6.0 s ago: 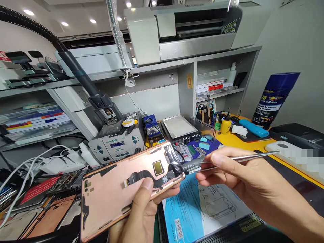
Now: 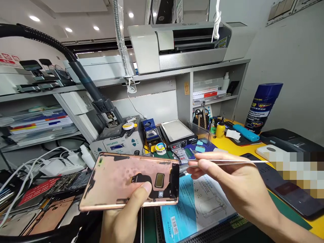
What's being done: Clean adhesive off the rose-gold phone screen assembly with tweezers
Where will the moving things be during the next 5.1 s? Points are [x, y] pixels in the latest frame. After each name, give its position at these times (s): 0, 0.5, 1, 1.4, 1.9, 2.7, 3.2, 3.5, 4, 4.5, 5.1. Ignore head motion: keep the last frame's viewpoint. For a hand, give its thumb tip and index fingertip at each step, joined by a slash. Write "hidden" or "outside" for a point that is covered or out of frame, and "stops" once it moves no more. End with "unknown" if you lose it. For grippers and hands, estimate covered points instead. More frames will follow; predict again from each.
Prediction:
rose-gold phone screen assembly: [132, 181] [144, 178] [147, 178] [148, 169] [146, 168] stops
metal tweezers: [223, 162] [201, 168] [191, 176] [189, 176] [196, 170] [198, 172] [197, 170] stops
left hand: [148, 180]/[146, 187] [149, 174]/[145, 166] [150, 174]/[152, 169] [159, 176]/[163, 167] [159, 177]/[162, 170] [161, 180]/[161, 171] [161, 178]/[160, 174] [161, 177]/[161, 174] [157, 174]/[161, 171] [159, 176]/[159, 174] [161, 176]/[162, 172]
right hand: [197, 162]/[193, 159] [188, 167]/[185, 177] [180, 174]/[181, 187] [175, 177]/[176, 188] [185, 172]/[187, 180] [180, 174]/[184, 182] [182, 171]/[183, 181] [181, 168]/[181, 180] [182, 169]/[183, 178] stops

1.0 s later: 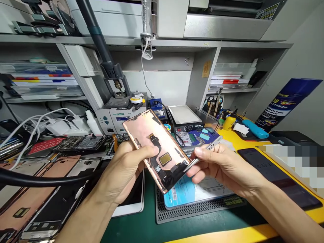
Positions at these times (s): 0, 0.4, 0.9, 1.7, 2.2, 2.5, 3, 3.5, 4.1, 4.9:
rose-gold phone screen assembly: [156, 148] [158, 141] stops
metal tweezers: [202, 154] [199, 154] [210, 149] [211, 151] [209, 149] [208, 149] [208, 148] [207, 148] [208, 148] [214, 149]
left hand: [160, 146]/[161, 142] [169, 148]/[172, 142] [170, 149]/[172, 145] [171, 152]/[169, 145] [172, 151]/[169, 148] [171, 149]/[170, 148] [168, 146]/[171, 145] [170, 149]/[168, 148] [172, 148]/[171, 146] [171, 149]/[169, 144]
right hand: [192, 150]/[190, 162] [185, 153]/[182, 164] [198, 149]/[198, 157] [193, 150]/[194, 158] [193, 148]/[191, 158] [192, 146]/[189, 157] [193, 146]/[192, 155] [194, 145]/[192, 156] [194, 146]/[191, 155] [195, 149]/[192, 153]

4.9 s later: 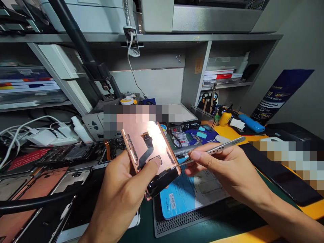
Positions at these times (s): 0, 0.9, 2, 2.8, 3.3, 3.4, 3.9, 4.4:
rose-gold phone screen assembly: [147, 144] [148, 144] [152, 149] [139, 137] [166, 170] [173, 179] [171, 183] [166, 177]
metal tweezers: [212, 151] [211, 150] [209, 152] [208, 153] [200, 155] [199, 150] [200, 153] [201, 156]
left hand: [165, 154]/[162, 148] [161, 157]/[164, 145] [167, 157]/[174, 149] [163, 160]/[163, 159] [170, 176]/[183, 162] [170, 182]/[187, 163] [168, 181]/[194, 166] [169, 171]/[184, 159]
right hand: [191, 153]/[188, 157] [194, 152]/[192, 161] [191, 156]/[191, 168] [193, 144]/[198, 169] [179, 161]/[197, 170] [181, 164]/[198, 169] [183, 167]/[194, 165] [182, 165]/[195, 166]

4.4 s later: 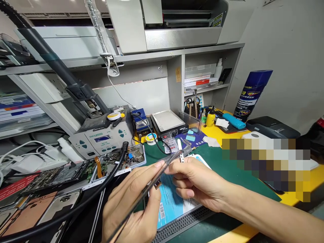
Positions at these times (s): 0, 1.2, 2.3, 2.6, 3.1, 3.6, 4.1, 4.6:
rose-gold phone screen assembly: [147, 189] [143, 185] [129, 161] [126, 160] [125, 157] stops
left hand: [151, 182]/[164, 168] [155, 179]/[162, 172] [153, 173]/[153, 175] [152, 173]/[151, 171] [152, 170]/[151, 166] [152, 169]/[150, 163] stops
right hand: [166, 173]/[178, 173] [167, 172]/[170, 170] [166, 171]/[174, 171] [166, 170]/[174, 171] [167, 169]/[177, 171] stops

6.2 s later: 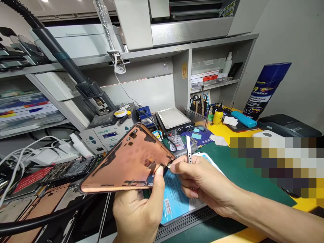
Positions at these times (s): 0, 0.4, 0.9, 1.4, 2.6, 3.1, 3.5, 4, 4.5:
rose-gold phone screen assembly: [132, 161] [132, 157] [132, 151] [133, 150] [137, 151] [133, 151] [131, 153] [128, 156] [130, 152]
left hand: [161, 170]/[160, 170] [160, 170]/[159, 167] [160, 165]/[161, 161] [159, 163]/[160, 160] [160, 161]/[155, 151] [161, 165]/[159, 154] [162, 165]/[164, 159] [162, 167]/[163, 163] [162, 164]/[162, 156]
right hand: [172, 170]/[180, 171] [174, 171]/[182, 172] [174, 171]/[183, 171] [175, 171]/[185, 172] [176, 172]/[189, 171] [178, 172]/[190, 171] stops

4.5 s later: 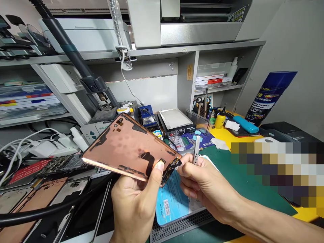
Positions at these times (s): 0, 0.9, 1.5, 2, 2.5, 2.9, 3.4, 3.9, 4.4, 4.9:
rose-gold phone screen assembly: [133, 149] [129, 149] [137, 147] [147, 158] [151, 163] [153, 165] [155, 167] [151, 164] [148, 158] [148, 157]
metal tweezers: [195, 162] [194, 163] [205, 156] [187, 159] [184, 164] [183, 167] [183, 169] [179, 169] [179, 165] [179, 166]
left hand: [165, 163]/[164, 155] [162, 164]/[162, 159] [155, 158]/[158, 148] [158, 162]/[165, 155] [160, 167]/[167, 165] [159, 169]/[167, 165] [160, 170]/[168, 162] [159, 167]/[168, 161] [158, 165]/[164, 168] [158, 164]/[163, 167]
right hand: [180, 172]/[194, 173] [176, 171]/[188, 174] [203, 132]/[192, 150] [186, 150]/[183, 159] [183, 157]/[189, 172] [183, 158]/[187, 171] [180, 160]/[179, 171] [179, 161]/[174, 169] [178, 159]/[179, 175] [179, 159]/[179, 173]

